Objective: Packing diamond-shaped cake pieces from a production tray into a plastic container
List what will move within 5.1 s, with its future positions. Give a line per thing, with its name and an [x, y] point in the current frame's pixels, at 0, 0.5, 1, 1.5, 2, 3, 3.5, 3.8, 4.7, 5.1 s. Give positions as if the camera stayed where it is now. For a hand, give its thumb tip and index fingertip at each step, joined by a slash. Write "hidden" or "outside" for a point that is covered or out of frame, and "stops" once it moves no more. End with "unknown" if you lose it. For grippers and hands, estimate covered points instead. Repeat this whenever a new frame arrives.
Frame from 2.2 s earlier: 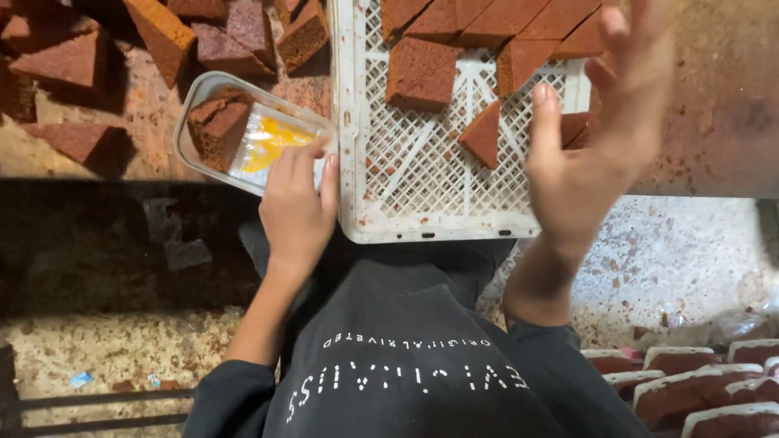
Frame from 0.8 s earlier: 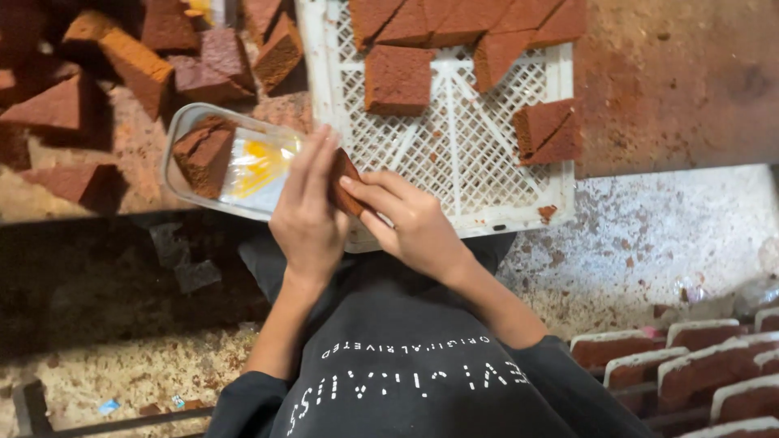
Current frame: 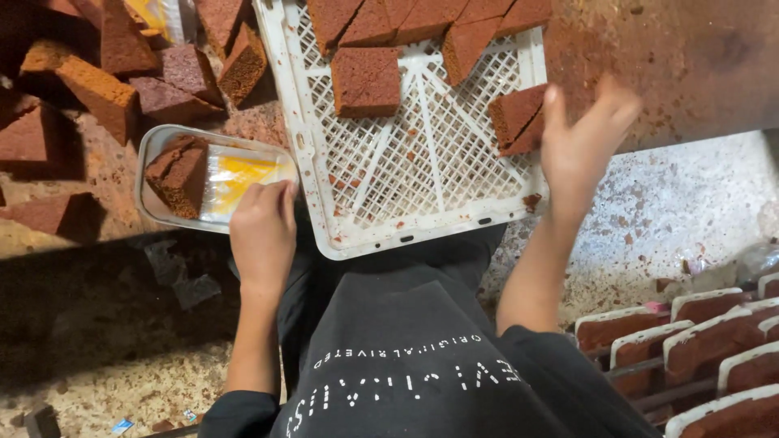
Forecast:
triangular brown cake piece: [528, 137] [513, 108] [300, 186] [461, 52] hidden hidden hidden hidden hidden hidden
triangular brown cake piece: [514, 113] [485, 71] [482, 73] [488, 79] [492, 84] [283, 189] [330, 225] hidden hidden hidden
clear plastic wrapper: [250, 180] [247, 170] [259, 152] [432, 42] hidden hidden hidden hidden hidden hidden
clear plastic wrapper: hidden hidden hidden hidden [242, 180] [238, 161] [325, 236] [388, 226] hidden hidden
left hand: [291, 188]/[287, 186] [260, 194]/[256, 190] [281, 199]/[269, 140] [332, 212]/[336, 202] [290, 189]/[285, 191] [280, 191]/[254, 147] [389, 244]/[417, 220] [373, 231]/[378, 215] [286, 181]/[270, 174] [295, 188]/[280, 202]
right hand: [552, 85]/[607, 75] [530, 105]/[538, 74] [308, 233]/[298, 181] [478, 112]/[447, 82] [477, 97]/[495, 84] [303, 215]/[285, 195] [322, 213]/[312, 194] [358, 236]/[354, 224] outside [327, 38]/outside

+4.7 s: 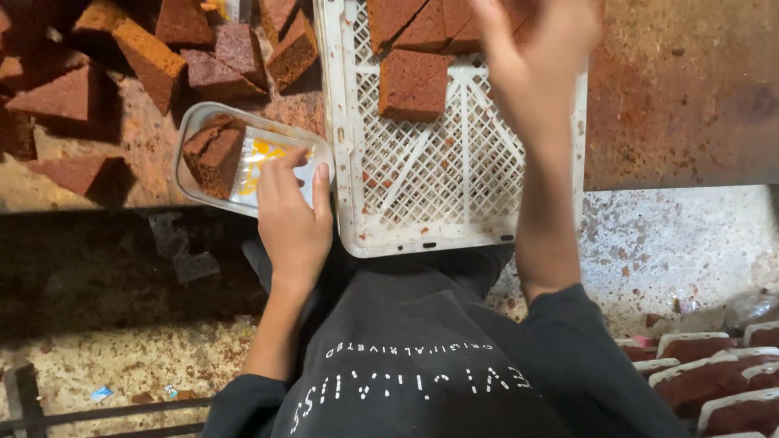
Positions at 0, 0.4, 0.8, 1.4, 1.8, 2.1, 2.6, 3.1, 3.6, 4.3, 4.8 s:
triangular brown cake piece: hidden [399, 19] [410, 64] [488, 122] [395, 169] [373, 212] [413, 162] [457, 106] hidden hidden hidden
triangular brown cake piece: [389, 19] [389, 19] [390, 62] [445, 111] [445, 111] [445, 111] [445, 111] [446, 114] [447, 116] [475, 158] [373, 205]
clear plastic wrapper: hidden hidden [276, 167] [282, 173] [292, 166] [308, 159] [360, 157] [460, 92] hidden hidden hidden
clear plastic wrapper: hidden hidden hidden hidden hidden hidden hidden hidden [283, 170] [284, 168] [302, 164]
left hand: [324, 175]/[309, 167] [327, 183]/[311, 194] [329, 174]/[298, 211] [283, 182]/[279, 199] [302, 196]/[317, 172] [334, 222]/[325, 158] [389, 200]/[399, 164] [377, 236]/[395, 221] [324, 167]/[301, 201] [309, 196]/[318, 175] [334, 203]/[346, 153]
right hand: outside [380, 40]/outside [400, 79]/[422, 67] [494, 143]/[512, 125] [421, 193]/[424, 165] [376, 235]/[385, 202] [392, 223]/[383, 210] [495, 146]/[518, 131] [431, 135]/[450, 115] [461, 175]/[459, 142] [392, 218]/[378, 200]

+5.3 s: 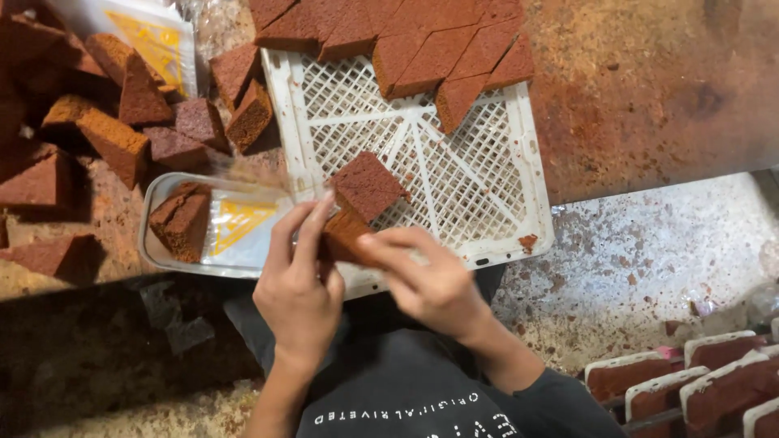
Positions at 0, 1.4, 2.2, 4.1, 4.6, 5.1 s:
triangular brown cake piece: hidden hidden hidden [273, 34] [457, 131] [435, 156]
triangular brown cake piece: hidden hidden hidden hidden [408, 158] [406, 179]
left hand: [314, 249]/[330, 194] [293, 231]/[285, 232] [270, 240]/[264, 242] [295, 236]/[288, 234] [302, 238]/[277, 269] [271, 242]/[279, 235]
right hand: [382, 257]/[370, 247] [382, 163]/[407, 115] [449, 91]/[480, 91] [275, 44]/[277, 41] [422, 154]/[471, 115] [451, 174]/[464, 159]

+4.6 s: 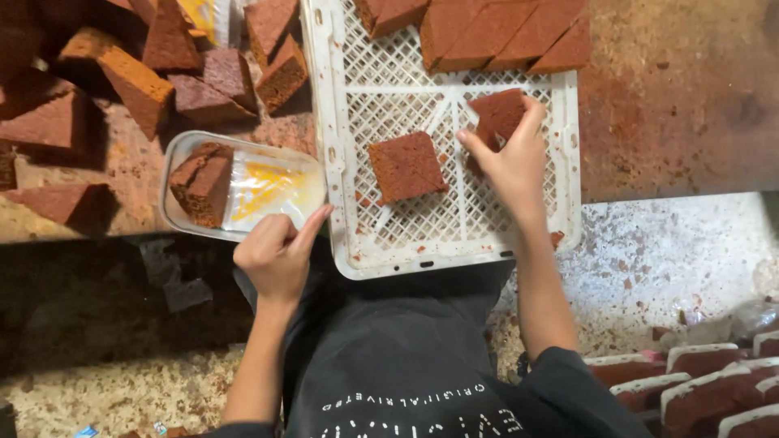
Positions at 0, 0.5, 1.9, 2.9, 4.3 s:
clear plastic container: [242, 187] [242, 187] [242, 187] [237, 172] [237, 172]
triangular brown cake piece: [502, 112] [477, 136] [334, 221] hidden hidden
triangular brown cake piece: [484, 131] [489, 154] [489, 154] [475, 147] [344, 183]
clear plastic wrapper: hidden hidden hidden [268, 180] [347, 189]
left hand: [326, 209]/[298, 238] [293, 209]/[303, 203] [317, 217]/[314, 168] [312, 211]/[306, 206] [354, 236]/[372, 214]
right hand: [461, 133]/[519, 96] [492, 157]/[506, 143] [350, 251]/[351, 238] [462, 163]/[485, 147] [366, 214]/[373, 185]

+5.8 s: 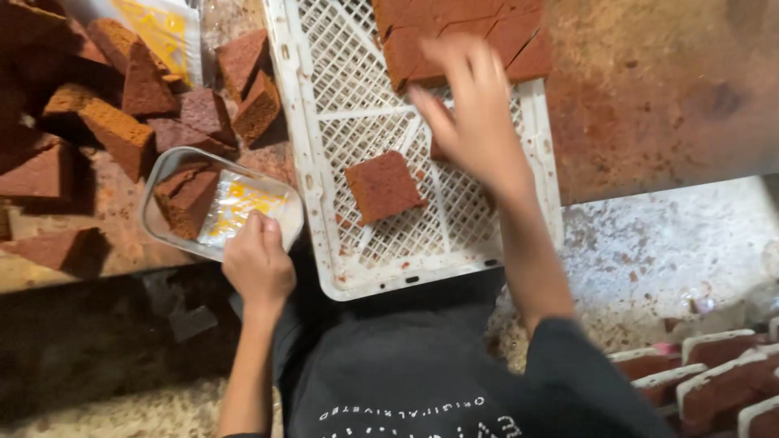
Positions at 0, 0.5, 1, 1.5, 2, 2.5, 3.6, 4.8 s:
triangular brown cake piece: [439, 146] [439, 146] [439, 146] [439, 146] [439, 146] [448, 139] [367, 194] hidden
triangular brown cake piece: hidden outside outside [374, 252] [360, 240] hidden hidden hidden
clear plastic wrapper: [250, 207] [241, 200] [233, 192] [272, 221] [378, 258] hidden hidden hidden
left hand: [268, 224]/[270, 241] [272, 238]/[269, 242] [259, 228]/[267, 206] [323, 269]/[329, 219] [415, 333]/[432, 312] [301, 229]/[276, 254] [272, 234]/[287, 219] [304, 227]/[271, 262]
right hand: [411, 92]/[417, 50] outside outside [352, 267]/[389, 230] [394, 257]/[386, 237] [441, 145]/[462, 126] [365, 231]/[382, 190] [382, 204]/[408, 177]

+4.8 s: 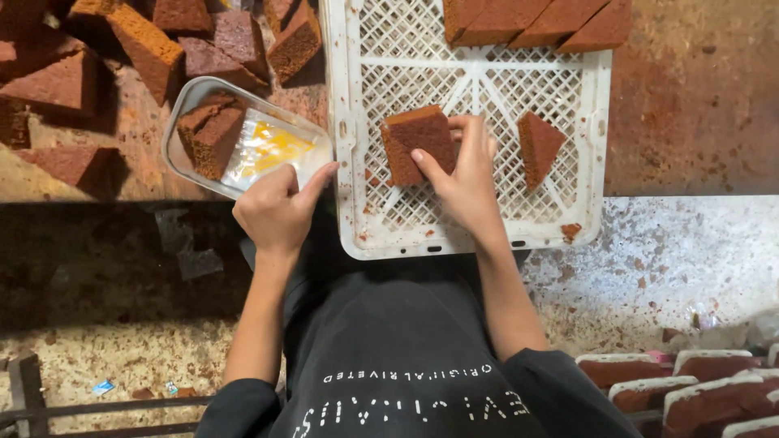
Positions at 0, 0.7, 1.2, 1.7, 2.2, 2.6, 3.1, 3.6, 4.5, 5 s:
triangular brown cake piece: [539, 147] [539, 147] [539, 147] [539, 147] [539, 147] [539, 147] [539, 147] [539, 147] [502, 144] [348, 194]
triangular brown cake piece: [425, 136] [393, 147] [368, 128] hidden hidden hidden hidden hidden hidden hidden
triangular brown cake piece: [403, 164] [403, 164] [403, 164] [403, 164] [402, 155] [416, 143] [339, 148] hidden hidden hidden
clear plastic wrapper: [275, 148] [270, 147] [375, 156] hidden hidden hidden hidden hidden hidden hidden
clear plastic wrapper: hidden hidden hidden hidden [269, 152] [275, 144] [360, 168] hidden hidden hidden
clear plastic wrapper: hidden hidden hidden hidden hidden hidden hidden [265, 154] [280, 148] [290, 129]
left hand: [327, 165]/[289, 198] [290, 183]/[304, 155] [394, 222]/[411, 202] [323, 175]/[313, 170] [322, 171]/[297, 196] [290, 178]/[286, 173] [365, 223]/[386, 203] [316, 169]/[310, 163] [287, 171]/[283, 179] [340, 177]/[343, 131]
right hand: [414, 151]/[446, 124] [398, 187]/[415, 144] [391, 180]/[394, 144] [458, 109]/[488, 44] [396, 176]/[414, 138] [413, 159]/[433, 120] [353, 199]/[348, 175] [563, 89]/[596, 52] [493, 161]/[529, 147] [376, 214]/[354, 185]

